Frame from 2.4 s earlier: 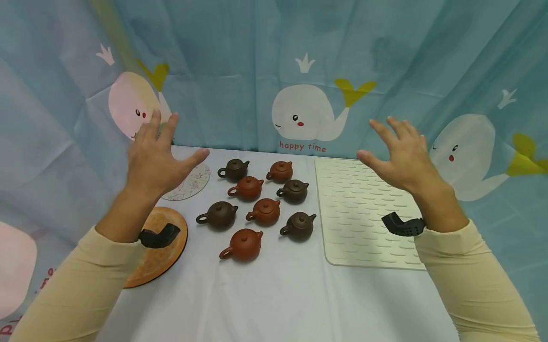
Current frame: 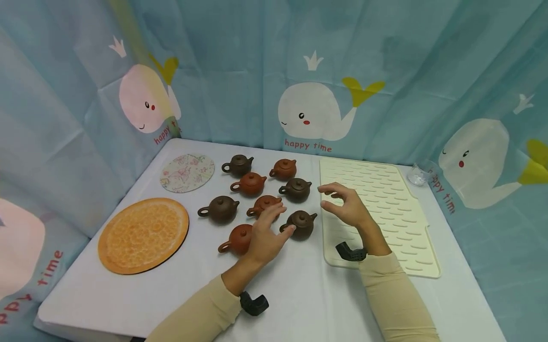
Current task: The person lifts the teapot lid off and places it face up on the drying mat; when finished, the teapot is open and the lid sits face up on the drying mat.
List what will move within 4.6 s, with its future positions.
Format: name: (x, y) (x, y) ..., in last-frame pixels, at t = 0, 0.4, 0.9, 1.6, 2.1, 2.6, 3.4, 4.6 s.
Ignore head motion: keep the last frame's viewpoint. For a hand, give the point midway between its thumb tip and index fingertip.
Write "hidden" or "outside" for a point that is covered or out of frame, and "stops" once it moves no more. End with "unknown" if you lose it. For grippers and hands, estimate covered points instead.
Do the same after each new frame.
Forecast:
dark brown teapot lid: (301, 219) (301, 219) (298, 218) (300, 218) (305, 208) (315, 197) (328, 187) (417, 229)
right hand: (315, 197) (303, 207) (297, 217) (299, 216) (307, 210) (314, 194) (325, 186) (413, 229)

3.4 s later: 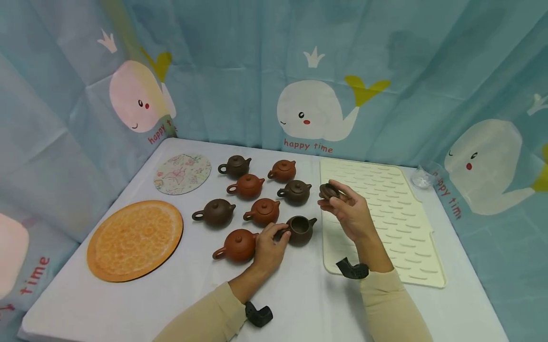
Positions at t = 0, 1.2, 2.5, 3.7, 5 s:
dark brown teapot lid: (329, 192) (423, 237) (413, 252) (411, 256) (411, 256)
left hand: (284, 230) (284, 230) (283, 229) (221, 205) (216, 241)
right hand: (326, 191) (418, 237) (411, 251) (397, 213) (256, 221)

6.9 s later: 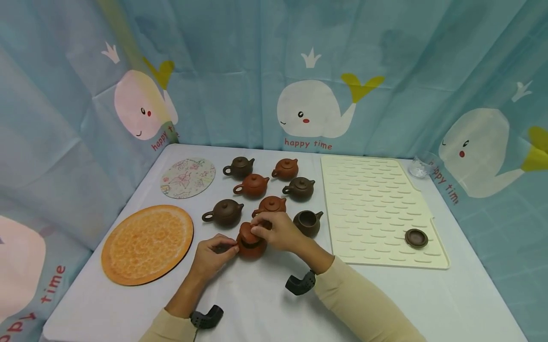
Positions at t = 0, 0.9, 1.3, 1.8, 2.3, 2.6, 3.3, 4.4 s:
red clay teapot lid: (249, 233) (285, 208) (320, 202) (367, 207) (385, 214) (382, 224) (373, 235) (369, 233)
right hand: (245, 231) (284, 203) (316, 200) (364, 208) (379, 214) (377, 225) (367, 235) (371, 230)

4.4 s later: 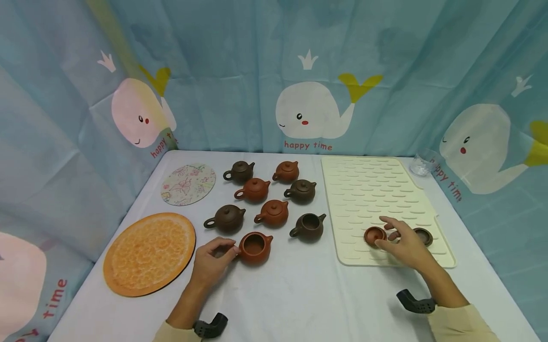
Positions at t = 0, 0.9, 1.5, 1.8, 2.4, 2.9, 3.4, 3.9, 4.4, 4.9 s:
small red clay teapot lid: (274, 207) (274, 207) (274, 207) (274, 207) (274, 207) (273, 208) (272, 207) (273, 197) (284, 188) (293, 185)
left hand: (230, 248) (240, 210) (252, 211) (254, 213) stops
right hand: (375, 231) (360, 197) (307, 189) (288, 191) (268, 202) (265, 208) (265, 207) (271, 197) (280, 184) (287, 181)

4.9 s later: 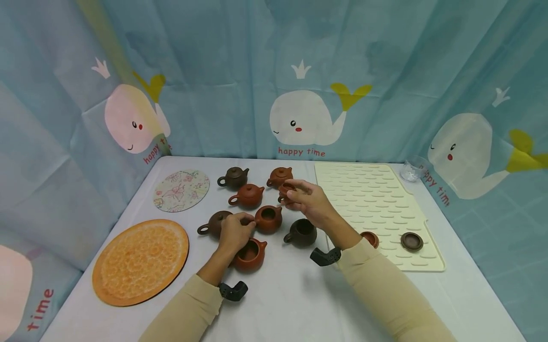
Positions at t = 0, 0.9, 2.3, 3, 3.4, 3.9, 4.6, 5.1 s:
small red clay teapot lid: (287, 190) (340, 180) (389, 213) (392, 221) stops
left hand: (248, 222) (249, 222) (250, 222) (249, 222) (249, 221) (245, 214) (213, 203) (197, 213)
right hand: (281, 187) (335, 181) (385, 214) (387, 222) (389, 221) (393, 208) (376, 193) (363, 192)

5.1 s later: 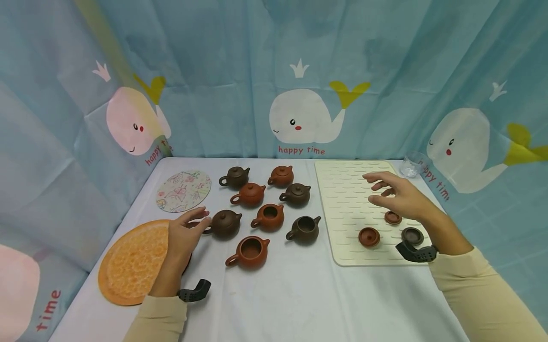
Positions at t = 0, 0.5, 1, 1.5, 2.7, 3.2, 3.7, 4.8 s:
dark brown domed teapot lid: (224, 217) (224, 217) (224, 217) (224, 217) (224, 217) (222, 218) (222, 216) (234, 203)
left hand: (200, 213) (201, 224) stops
right hand: (363, 188) (343, 186) (304, 184) (259, 186) (217, 215) (213, 219) (215, 212) (233, 198)

